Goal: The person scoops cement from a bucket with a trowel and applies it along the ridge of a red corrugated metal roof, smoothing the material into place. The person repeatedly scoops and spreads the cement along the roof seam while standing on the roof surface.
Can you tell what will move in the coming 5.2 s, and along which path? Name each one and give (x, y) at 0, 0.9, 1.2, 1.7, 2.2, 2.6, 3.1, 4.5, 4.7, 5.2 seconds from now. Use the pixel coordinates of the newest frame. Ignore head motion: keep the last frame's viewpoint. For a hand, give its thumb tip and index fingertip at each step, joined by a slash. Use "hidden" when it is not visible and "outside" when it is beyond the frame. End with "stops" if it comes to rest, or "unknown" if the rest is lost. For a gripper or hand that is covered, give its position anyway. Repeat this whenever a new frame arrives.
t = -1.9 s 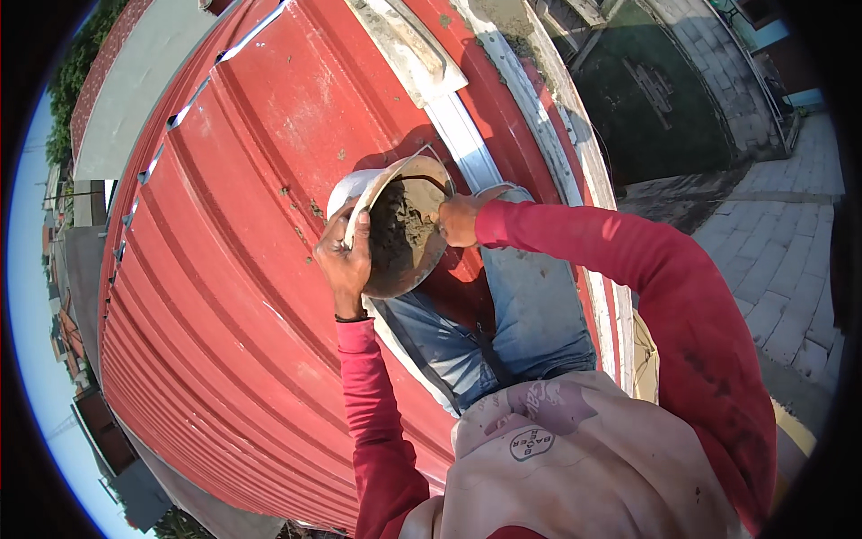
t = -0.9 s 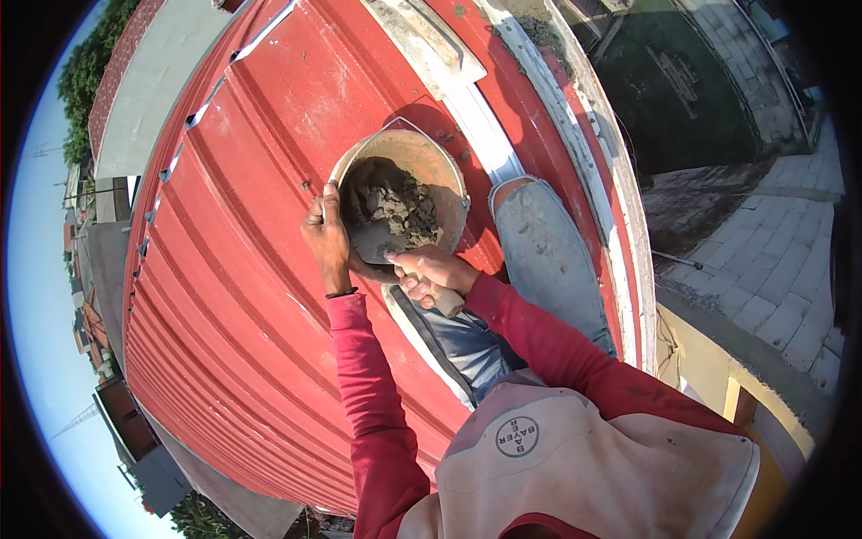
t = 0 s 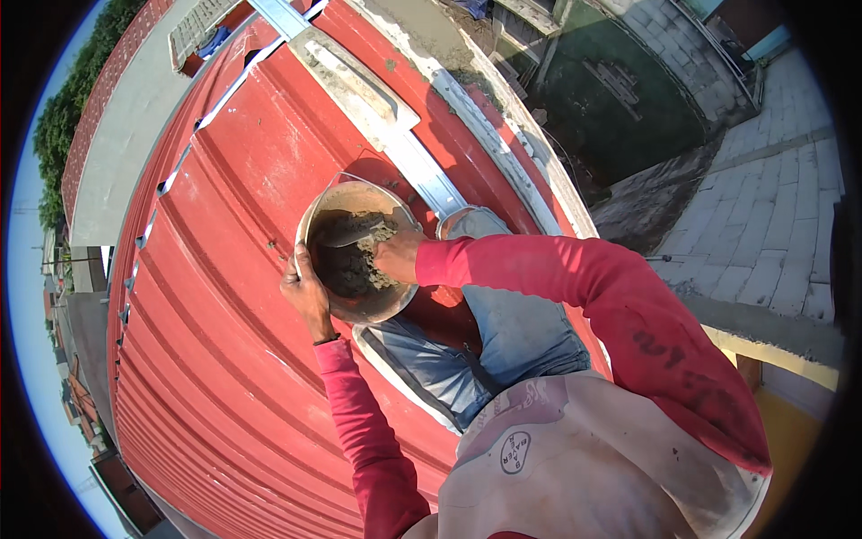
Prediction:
wooden-handled trowel: (361, 236) (392, 305) (370, 245) (381, 232) (393, 282) (391, 291) (464, 183) (401, 300) (395, 302) (470, 202)
left hand: (296, 248)/(314, 267) (288, 269)/(303, 263) (286, 263)/(301, 262) (319, 242)/(325, 238) (308, 267)/(315, 259) (306, 251)/(317, 251) (285, 265)/(292, 252) (313, 260)/(322, 255) (315, 255)/(325, 254) (288, 262)/(294, 249)
right hand: (393, 266)/(396, 262) (375, 305)/(394, 319) (406, 262)/(408, 260) (417, 269)/(422, 262) (399, 299)/(420, 302) (387, 304)/(415, 325) (482, 203)/(484, 229) (404, 320)/(426, 330) (398, 325)/(424, 336) (476, 236)/(485, 262)

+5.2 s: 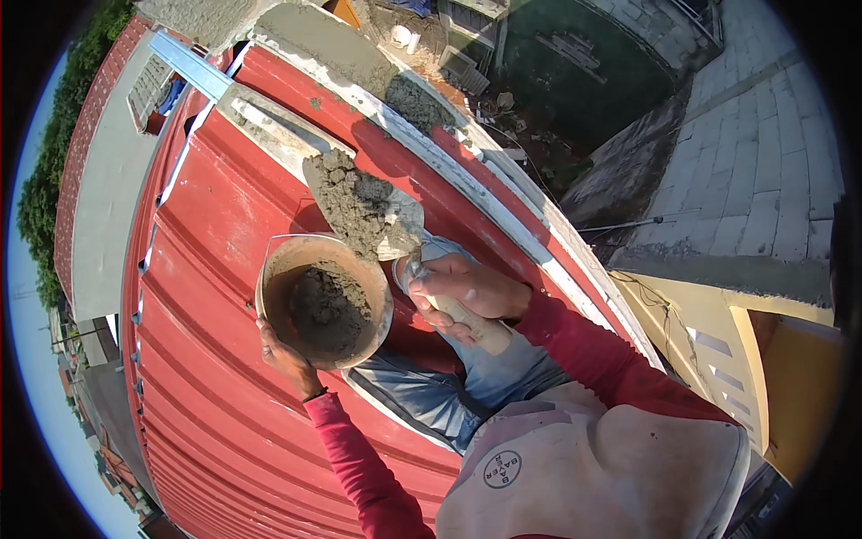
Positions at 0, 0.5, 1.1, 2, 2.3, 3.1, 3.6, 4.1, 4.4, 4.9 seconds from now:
wooden-handled trowel: (403, 248) (463, 197) (368, 272) (365, 354) (362, 348) (442, 116) (484, 171) (441, 198) (376, 172) (427, 115)
left hand: (261, 324)/(267, 308) (260, 327)/(268, 311) (306, 327)/(304, 318) (281, 338)/(299, 341) (273, 341)/(281, 325) (269, 334)/(275, 320) (264, 345)/(274, 332) (264, 346)/(277, 332) (264, 350)/(273, 338) (264, 345)/(274, 331)
right hand: (414, 285)/(432, 306) (470, 224)/(479, 214) (407, 303)/(411, 299) (371, 377)/(388, 375) (365, 371)/(387, 374) (439, 158)/(452, 158) (475, 185)/(475, 201) (407, 198)/(413, 208) (349, 185)/(360, 192) (421, 150)/(433, 150)

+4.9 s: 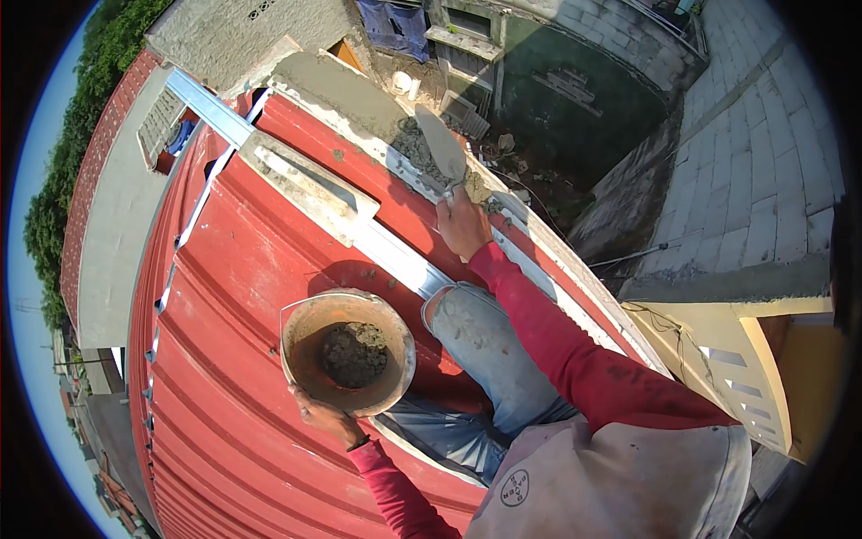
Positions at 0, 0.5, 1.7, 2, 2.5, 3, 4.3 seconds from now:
white plastic cement bucket: (349, 352) (350, 349) (370, 360) (362, 349) (356, 340) (354, 343) (347, 352)
wooden-handled trowel: (448, 164) (416, 184) (398, 348) (396, 380) (410, 325) (435, 159) (405, 203)
left hand: (292, 388)/(300, 374) (290, 387)/(306, 375) (329, 374)/(333, 366) (311, 369)/(327, 369) (289, 354)/(298, 340) (291, 361)/(299, 348) (285, 369)/(292, 356)
right hand: (444, 199)/(455, 198) (406, 188)/(397, 203) (431, 362)/(432, 360) (412, 393)/(425, 391) (444, 335)/(453, 349) (428, 184)/(441, 175) (397, 203)/(393, 221)

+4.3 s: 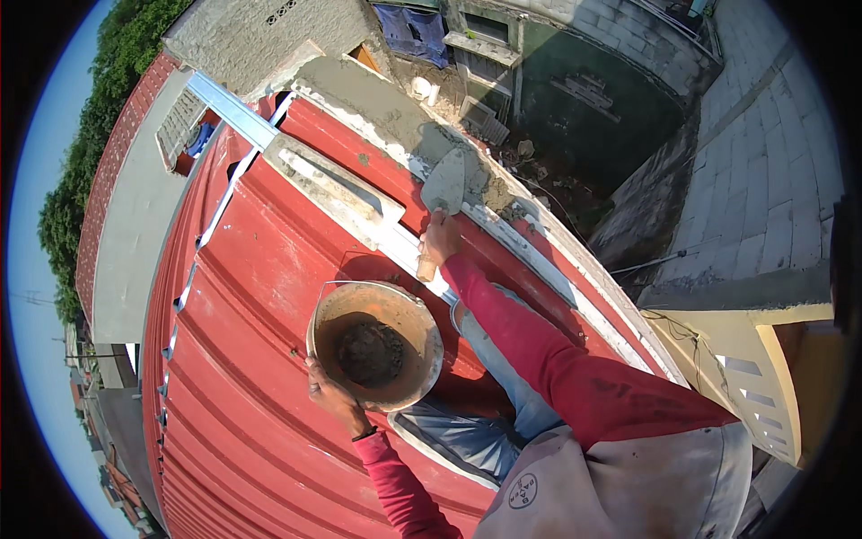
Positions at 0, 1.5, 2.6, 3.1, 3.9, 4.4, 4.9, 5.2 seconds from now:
white plastic cement bucket: (374, 346) (383, 334) (384, 332) (393, 323) (380, 336) (381, 331) (405, 307) (378, 333)
wooden-handled trowel: (440, 201) (424, 127) (418, 148) (414, 121) (424, 138) (493, 182) (462, 148) (383, 144)
left hand: (311, 359)/(318, 347) (312, 347)/(324, 336) (314, 341)/(325, 330) (327, 322)/(339, 311) (312, 345)/(324, 335) (312, 339)/(323, 329) (322, 328)/(335, 318) (304, 338)/(318, 328)
right hand: (433, 200)/(427, 218) (423, 150)/(426, 156) (379, 150)/(378, 156) (406, 130)/(413, 139) (420, 152)/(430, 171) (492, 197)/(497, 208) (413, 164)/(413, 171) (347, 158)/(353, 158)

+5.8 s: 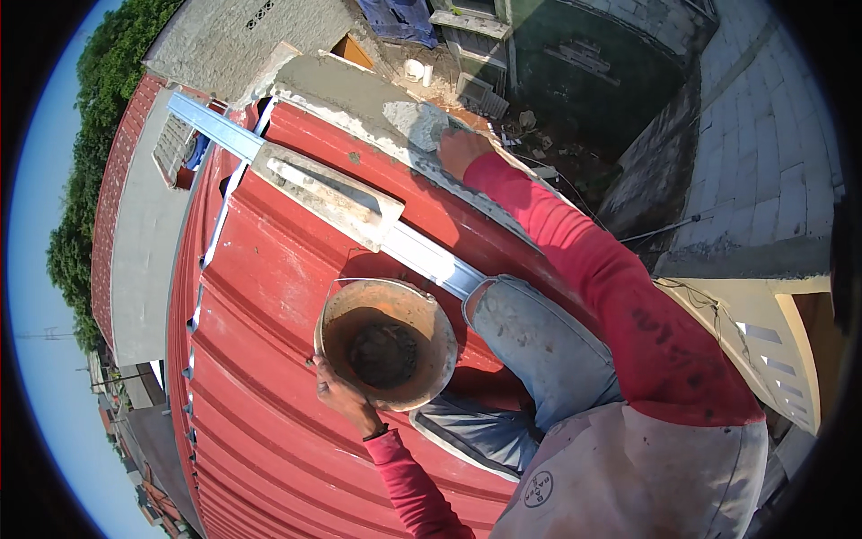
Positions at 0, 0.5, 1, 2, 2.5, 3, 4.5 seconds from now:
white plastic cement bucket: (385, 345) (384, 351) (385, 345) (388, 346) (393, 354) (410, 379) (391, 356)
wooden-handled trowel: (423, 128) (400, 129) (479, 181) (447, 163) (447, 295) (420, 341) (442, 372)
left hand: (318, 361)/(327, 349) (317, 366)/(327, 355) (320, 363)/(330, 351) (323, 368)/(335, 355) (336, 380)/(358, 388) (373, 380)/(378, 377) (332, 385)/(337, 367)
right hand: (442, 150)/(448, 148) (408, 149)/(412, 150) (482, 203)/(489, 211) (437, 181)/(445, 194) (491, 316)/(490, 302) (460, 363)/(447, 351) (471, 378)/(476, 390)

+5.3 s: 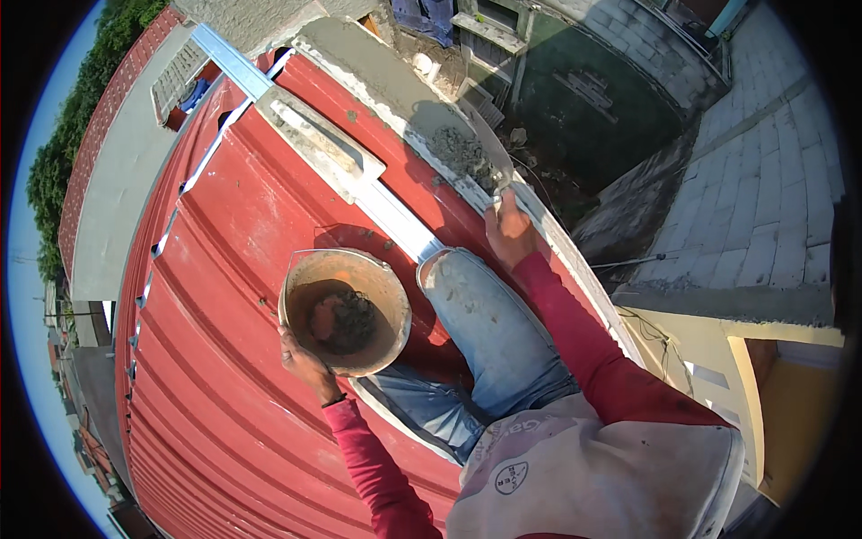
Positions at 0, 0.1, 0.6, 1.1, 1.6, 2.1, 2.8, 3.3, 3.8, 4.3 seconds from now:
white plastic cement bucket: (345, 311) (345, 314) (344, 316) (341, 316) (343, 313) (349, 315) (360, 320) (371, 312) (369, 320) (334, 332)
wooden-handled trowel: (494, 162) (481, 183) (495, 187) (459, 167) (487, 209) (422, 156) (377, 340) (392, 301) (402, 285) (385, 295)
left hand: (284, 332)/(294, 318) (282, 331)/(291, 316) (281, 333)/(292, 321) (278, 330)/(284, 318) (278, 323)/(285, 311) (286, 331)/(297, 318) (318, 307)/(325, 318) (342, 292)/(343, 297) (348, 305)/(342, 306) (317, 322)/(303, 340)
right hand: (486, 211)/(498, 200) (473, 214)/(486, 211) (496, 211)/(506, 211) (462, 188)/(473, 193) (484, 224)/(481, 238) (418, 166)/(409, 181) (411, 340)/(401, 329) (427, 318)/(406, 302) (432, 294)/(420, 279) (412, 317)/(407, 301)

